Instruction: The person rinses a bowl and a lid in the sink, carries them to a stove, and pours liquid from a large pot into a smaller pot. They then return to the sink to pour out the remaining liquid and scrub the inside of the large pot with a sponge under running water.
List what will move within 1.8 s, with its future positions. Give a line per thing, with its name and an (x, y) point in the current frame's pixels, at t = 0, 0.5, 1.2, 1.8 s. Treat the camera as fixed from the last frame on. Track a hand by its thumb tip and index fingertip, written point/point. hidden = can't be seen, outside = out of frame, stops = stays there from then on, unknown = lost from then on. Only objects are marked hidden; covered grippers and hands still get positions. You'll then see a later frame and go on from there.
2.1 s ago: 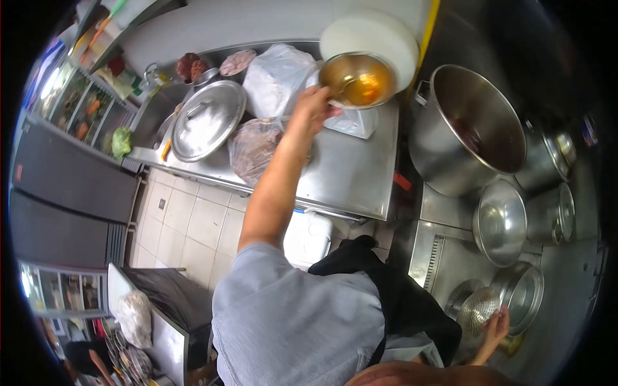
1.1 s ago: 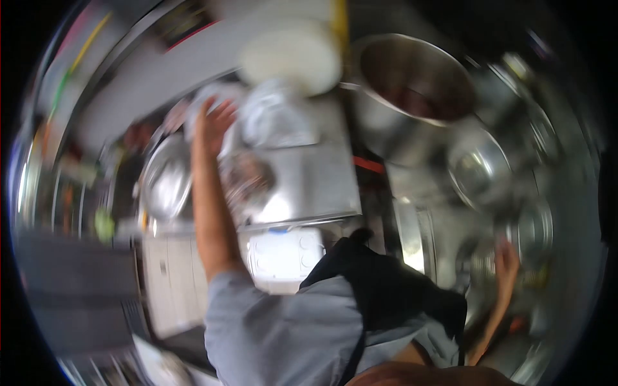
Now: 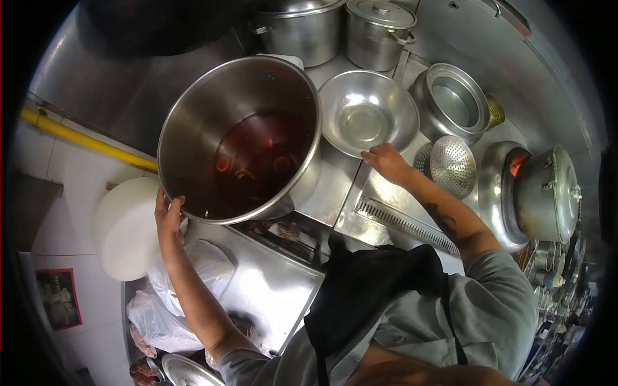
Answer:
large steel stockpot: (239, 140) (244, 142) (247, 156) (255, 162)
left hand: (182, 196)/(168, 184) (178, 195)/(184, 188) (173, 188)/(180, 176) (159, 158)/(169, 148)
right hand: (371, 163)/(367, 157) (304, 65)/(301, 71) (324, 104)/(320, 107) (357, 141)/(347, 141)

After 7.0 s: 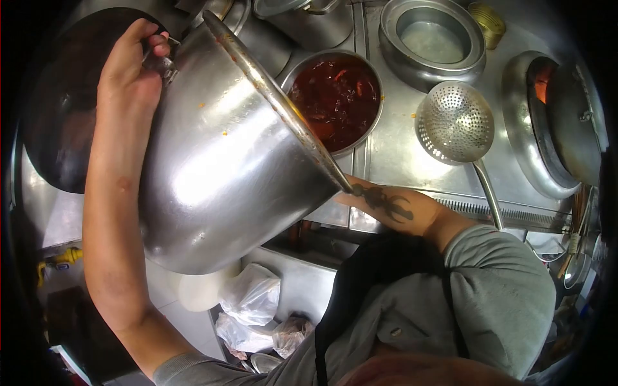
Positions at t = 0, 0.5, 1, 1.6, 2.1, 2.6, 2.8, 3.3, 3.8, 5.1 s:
large steel stockpot: (237, 154) (239, 173) (233, 226) (278, 282) (270, 283) (272, 281) (273, 280) (273, 286) (279, 319) (303, 348)
large round steel lid: (266, 363) (266, 363) (266, 363) (266, 363) (266, 363) (249, 329) (252, 308) (252, 306) (230, 356) (216, 274)
left hand: (153, 23)/(153, 29) (100, 138)/(106, 136) (152, 272)/(153, 261) (240, 332)/(242, 336) (257, 341)/(258, 334) (237, 374)/(242, 378) (233, 343)/(239, 345) (232, 331)/(233, 331) outside (168, 332)/(166, 327)

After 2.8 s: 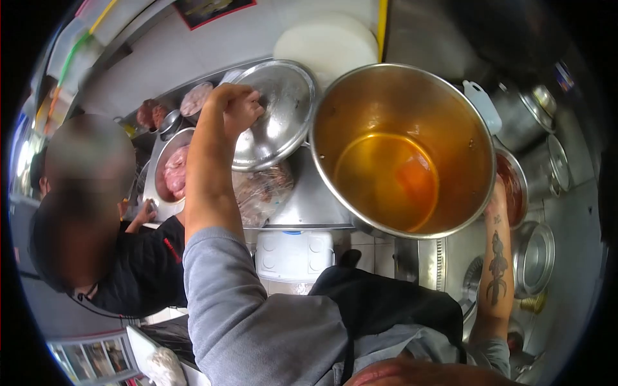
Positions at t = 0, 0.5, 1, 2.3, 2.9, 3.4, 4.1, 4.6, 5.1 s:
large steel stockpot: (403, 152) (398, 153) (377, 160) (323, 175) (346, 191) (327, 181) stops
large round steel lid: (266, 114) (264, 114) (193, 95) (401, 87) (496, 142) (503, 174) (494, 186) (492, 183) (481, 181)
left hand: (248, 94)/(242, 102) (258, 91)/(255, 94) (162, 89)/(163, 89) (480, 50)/(467, 42) (546, 114)/(544, 113) (539, 160)/(536, 147) (521, 180)/(521, 168) (516, 213)/(520, 197) (435, 265)/(440, 247)
right hand: (483, 169)/(478, 161) (482, 169)/(478, 163) (466, 195)/(468, 176) (420, 245)/(418, 218) (420, 254)/(419, 225) (435, 268)/(431, 240) (519, 229)/(517, 233) (520, 222)/(517, 221) (514, 217)/(512, 213)

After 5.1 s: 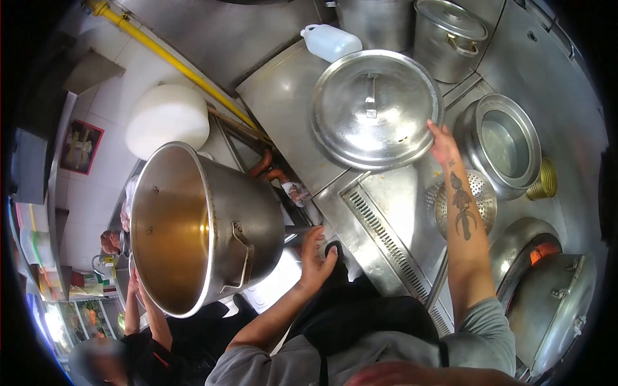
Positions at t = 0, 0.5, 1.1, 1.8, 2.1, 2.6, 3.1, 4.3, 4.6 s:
large round steel lid: (376, 110) (351, 115) (355, 97) (343, 106) (328, 107) (292, 106) (263, 98) (243, 97) (235, 121)
left hand: (335, 249)/(325, 229) (330, 162)/(332, 160) (342, 133)/(338, 129) (320, 137)/(319, 131) (305, 142)/(309, 134) (278, 146)/(286, 142) (321, 203)/(305, 187) (281, 295)/(283, 280) (255, 323)/(253, 310)
right hand: (429, 121)/(428, 117) (410, 119)/(411, 120) (426, 101)/(425, 101) (410, 119)/(409, 116) (398, 118)/(397, 115) (361, 110)/(363, 112) (327, 101)/(331, 102) (315, 87)/(321, 95) (312, 78)/(312, 84)

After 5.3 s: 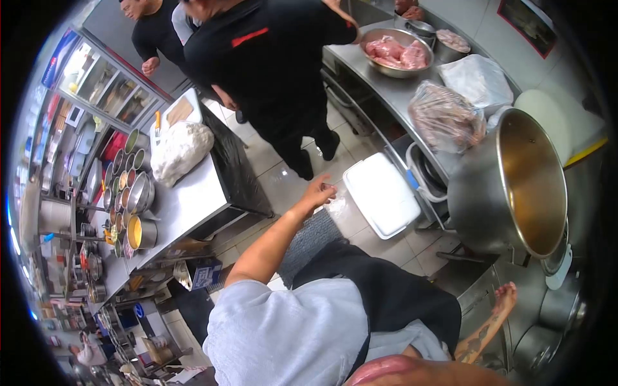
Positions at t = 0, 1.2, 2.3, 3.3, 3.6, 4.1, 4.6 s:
large steel stockpot: (509, 185) (509, 185) (512, 222) (503, 193) (495, 186) (455, 136) (429, 78)
left hand: (335, 189)/(331, 176) (486, 265)/(508, 255) (512, 163)/(504, 159) (446, 164)/(449, 158) (413, 163)/(413, 159) (341, 107)/(342, 106) (312, 59)/(315, 58)
right hand: (511, 284)/(508, 284) (502, 288)/(500, 287) (526, 300)/(524, 299) (564, 247)/(563, 248) (578, 233)/(577, 231) (572, 152)/(568, 148) (549, 62)/(539, 49)

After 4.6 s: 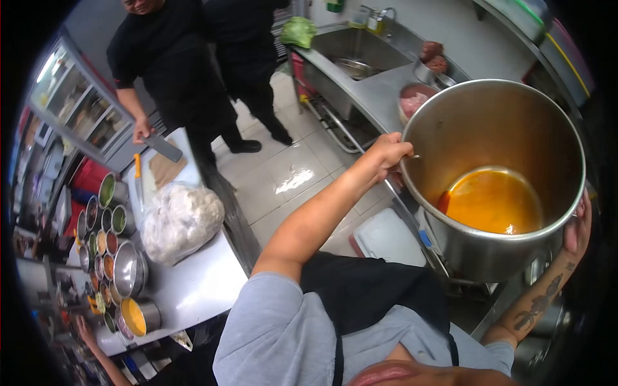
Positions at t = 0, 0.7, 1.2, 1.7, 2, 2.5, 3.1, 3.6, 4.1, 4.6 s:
large steel stockpot: (492, 177) (365, 46) (359, 18) (343, 14) (340, 8) (333, 8) (342, 17) (347, 27) (355, 30) (354, 25)
left hand: (412, 152)/(413, 149) (311, 41)/(311, 40) (312, 21)/(316, 21) (310, 18)/(309, 17) (307, 5)/(308, 6) (311, 12)/(313, 12) (315, 23)/(318, 23) (326, 24)/(326, 25) (337, 25)/(334, 27) (337, 24)/(335, 28)
right hand: (584, 202)/(581, 187) (489, 47)/(493, 28) (447, 20)/(445, 19) (419, 15)/(422, 11) (408, 12)/(408, 10) (382, 16)/(381, 16) (383, 37)/(380, 37) (385, 55)/(381, 53) (387, 60)/(384, 65) (376, 23)/(383, 22)

